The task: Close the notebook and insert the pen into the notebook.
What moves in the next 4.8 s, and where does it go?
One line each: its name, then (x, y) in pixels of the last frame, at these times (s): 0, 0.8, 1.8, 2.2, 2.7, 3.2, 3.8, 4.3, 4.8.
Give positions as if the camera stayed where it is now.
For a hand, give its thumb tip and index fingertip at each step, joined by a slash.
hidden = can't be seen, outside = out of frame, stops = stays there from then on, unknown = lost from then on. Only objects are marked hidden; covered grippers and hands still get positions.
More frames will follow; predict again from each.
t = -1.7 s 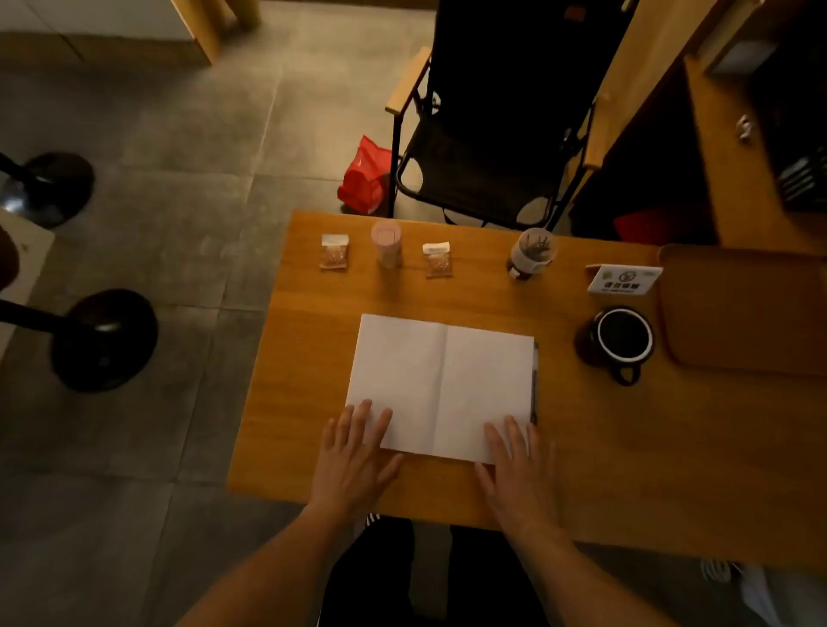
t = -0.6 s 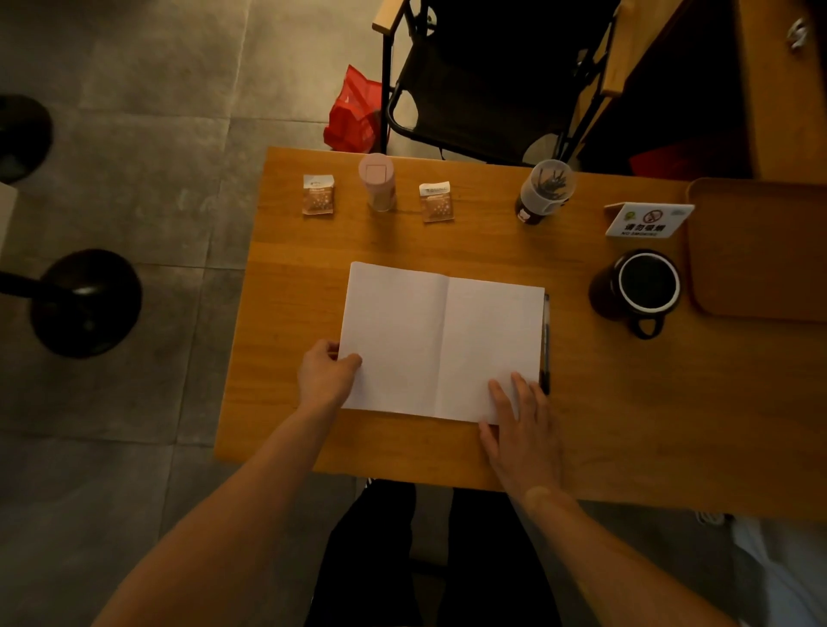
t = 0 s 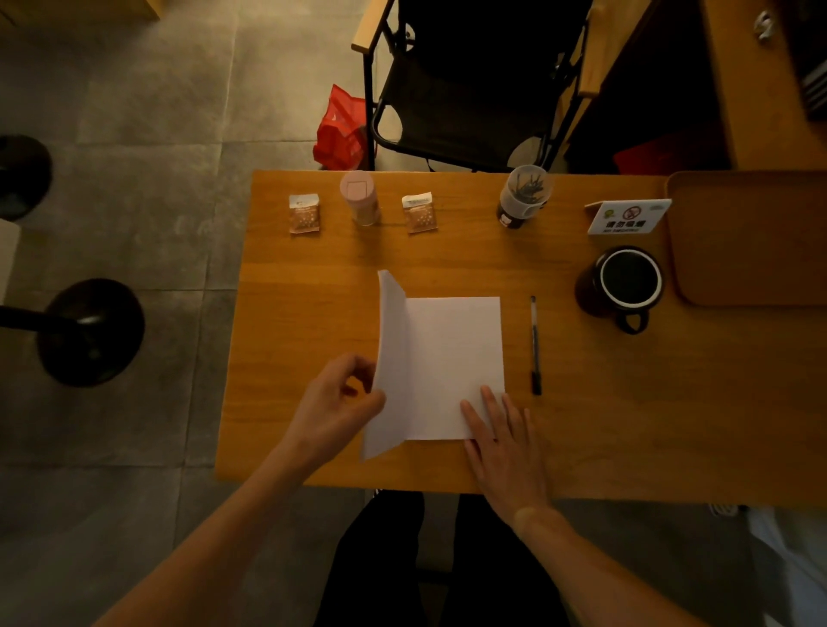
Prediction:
red and white notebook: (437, 367) (456, 367) (457, 369) (457, 369) (461, 368) (459, 369) (452, 366) (455, 349) (463, 356)
black pen: (535, 345) (535, 345) (536, 344) (532, 267) (456, 258) (443, 280) (434, 278) (425, 272) (423, 277)
left hand: (391, 389)/(385, 378) (510, 385)/(485, 366) (427, 333)/(424, 289) (429, 334)/(426, 295) (435, 332)/(435, 297) (436, 310)/(424, 291) (433, 340)/(422, 324) (434, 324)/(423, 306) (439, 331)/(430, 310)
right hand: (470, 443)/(472, 402) (508, 470)/(500, 436) (530, 323)/(540, 303) (522, 255)/(532, 235) (456, 243)/(465, 212) (438, 260)/(441, 256) (432, 258)/(435, 257) (419, 257)/(421, 262) (418, 261)/(418, 265)

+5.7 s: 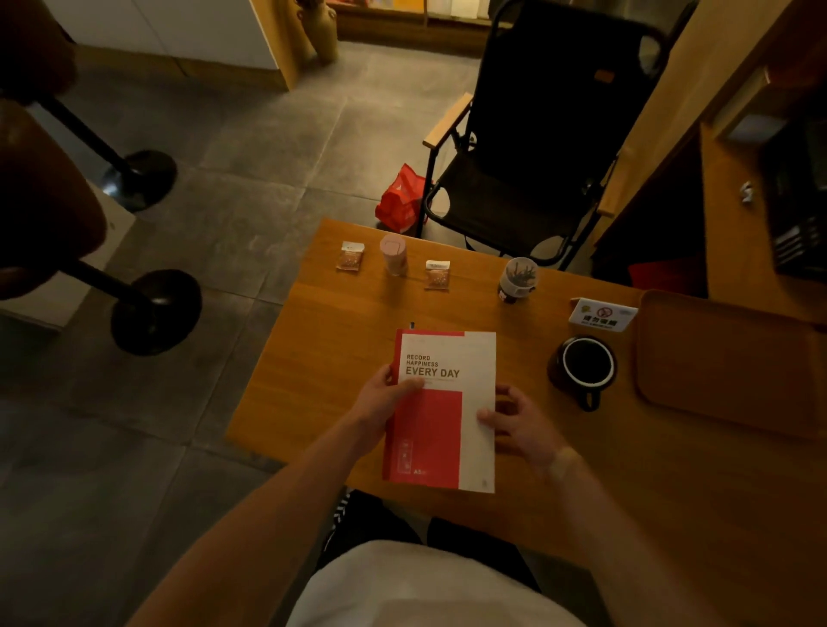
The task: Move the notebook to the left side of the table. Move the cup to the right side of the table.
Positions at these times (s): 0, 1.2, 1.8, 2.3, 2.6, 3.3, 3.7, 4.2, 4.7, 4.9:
red and white notebook: (443, 408) (304, 378) (307, 358) (302, 353) (309, 346) stops
black pen: (412, 326) (300, 311) (303, 298) (302, 295) (302, 295) (302, 295) (302, 295) (302, 295) hidden hidden
left hand: (424, 382)/(416, 370) (270, 377)/(276, 351) (282, 357)/(277, 332) (271, 400)/(265, 356) (271, 402)/(267, 356) (289, 409)/(292, 408) (350, 402)/(350, 399) (366, 350)/(371, 338) (334, 284)/(344, 273) (335, 265)/(347, 243)
right hand: (475, 412)/(481, 391) (332, 389)/(347, 370) (331, 364)/(348, 354) (309, 401)/(330, 362) (310, 399)/(330, 358) (352, 419)/(361, 406) (409, 410)/(412, 394) (453, 360)/(447, 349) (421, 294)/(422, 281) (402, 269)/(410, 238)

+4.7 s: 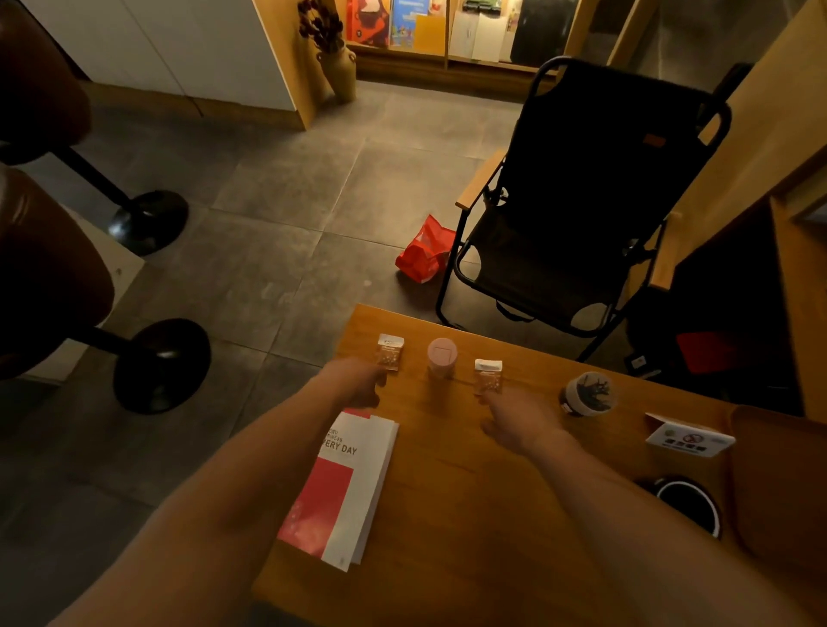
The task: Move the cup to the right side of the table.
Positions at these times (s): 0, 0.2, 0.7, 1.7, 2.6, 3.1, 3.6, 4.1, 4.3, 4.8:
black mug: (685, 505) (685, 505) (685, 505) (685, 505) (685, 505) (661, 495) (656, 495) (694, 547) (739, 585) (738, 584)
left hand: (375, 397)/(384, 379) (374, 369)/(386, 340) (387, 361)/(393, 327) (398, 371)/(394, 350) (663, 570)/(679, 553) (664, 547)/(699, 547) (664, 554)/(690, 550) (712, 553)/(717, 526) (750, 571)/(738, 549) (706, 561)/(703, 578)
right hand: (477, 414)/(477, 394) (453, 382)/(461, 342) (441, 378)/(449, 335) (455, 395)/(472, 372) outside/(691, 601) outside/(742, 616) outside/(742, 614) outside/(741, 614) outside/(739, 612) outside/(749, 618)

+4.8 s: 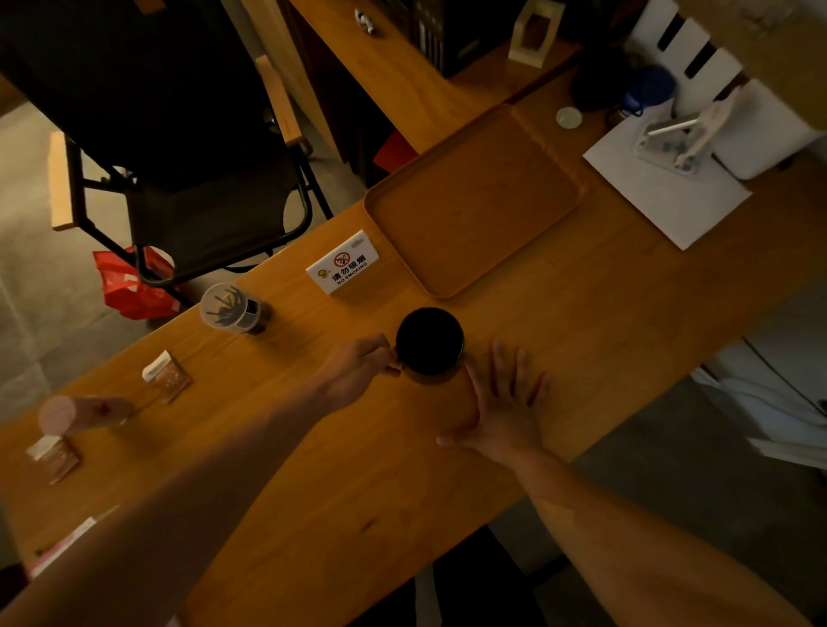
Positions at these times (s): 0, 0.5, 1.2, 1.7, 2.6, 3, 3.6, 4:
black mug: (429, 343) (427, 345) (431, 347) (433, 347) (629, 200) (657, 177) (669, 173) (664, 176)
left hand: (392, 353)/(400, 368) (400, 360)/(407, 373) (402, 359)/(399, 372) (400, 357)/(394, 378) (571, 236)/(557, 263) (595, 216)/(588, 240) (603, 220)/(597, 243) (598, 222)/(590, 247)
right hand: (435, 439)/(471, 350) (432, 439)/(474, 350) (431, 439)/(475, 350) (447, 423)/(478, 349) (571, 333)/(620, 272) stops

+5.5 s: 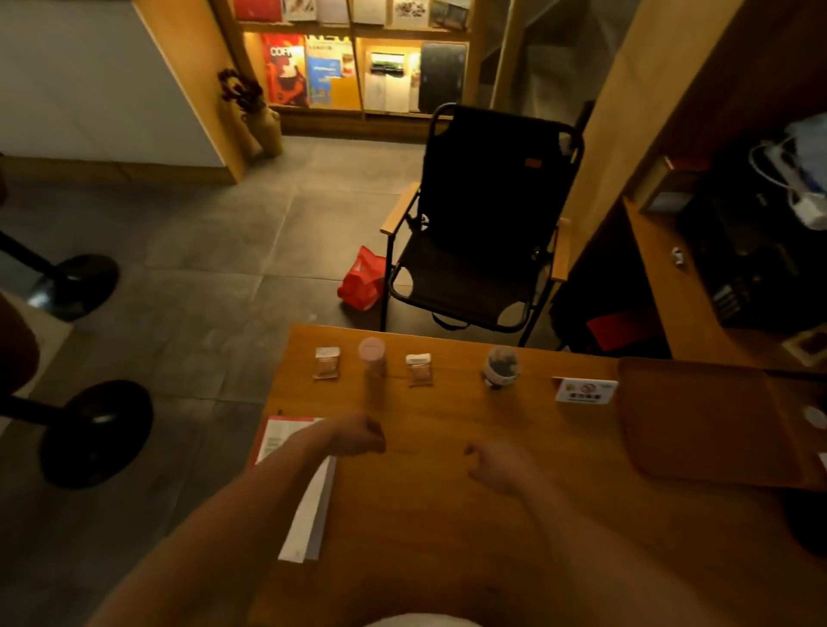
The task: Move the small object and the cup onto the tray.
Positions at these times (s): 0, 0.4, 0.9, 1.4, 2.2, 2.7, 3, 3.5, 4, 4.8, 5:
small snack packet: (327, 363) (327, 363) (330, 363) (330, 370) (383, 418) (481, 448) (552, 471) (620, 471) (648, 417) (642, 394) (641, 396)
pink cylindrical container: (372, 356) (372, 356) (372, 355) (370, 360) (452, 400) (575, 456) (657, 481) (719, 489) (709, 415) (683, 379) (682, 379)
left hand: (384, 444)/(386, 445) (310, 400)/(315, 397) (324, 367)/(327, 339) (329, 372)/(325, 349) (390, 418)/(385, 403) (489, 452)/(486, 433) (554, 470)/(555, 457) (619, 464)/(620, 453) (641, 406)/(643, 397) (634, 382)/(634, 366) (633, 383)/(633, 368)
right hand: (469, 469)/(464, 449) (385, 408)/(383, 401) (370, 371)/(373, 335) (370, 367)/(366, 345) (448, 414)/(446, 382) (581, 474)/(572, 437) (662, 498)/(649, 458) (721, 496)/(711, 462) (715, 425)/(706, 393) (685, 389)/(682, 361) (682, 391)/(679, 359)

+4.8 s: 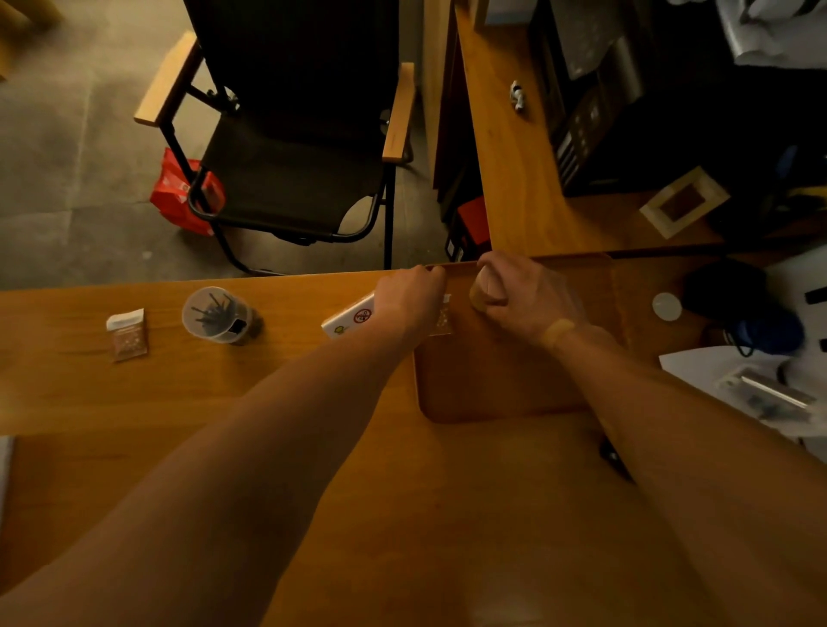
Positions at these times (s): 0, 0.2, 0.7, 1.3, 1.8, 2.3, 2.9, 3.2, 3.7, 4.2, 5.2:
small snack packet: (441, 315) (443, 318) (433, 294) stops
clear plastic cup of sticks: (218, 315) (218, 315) (218, 315) (218, 315) (218, 315) (218, 315) (218, 315) (218, 315) (218, 315) (216, 317) (251, 336)
left hand: (429, 301)/(432, 277) (432, 301)/(433, 280) (443, 354)/(440, 302) (444, 338)/(440, 290) (437, 341)/(440, 289) (434, 373)/(418, 329) (304, 512)/(295, 479) (205, 523)/(212, 482) (67, 446)/(82, 416) (86, 353)/(98, 315) (121, 350)/(117, 333)
right hand: (483, 304)/(481, 264) (482, 306)/(479, 260) (489, 346)/(504, 275) (484, 338)/(491, 267) (484, 337)/(487, 265) (485, 377)/(493, 333) (398, 497)/(384, 460) (327, 507)/(320, 466) (200, 440)/(205, 408) (169, 344)/(175, 305) (207, 366)/(221, 308)

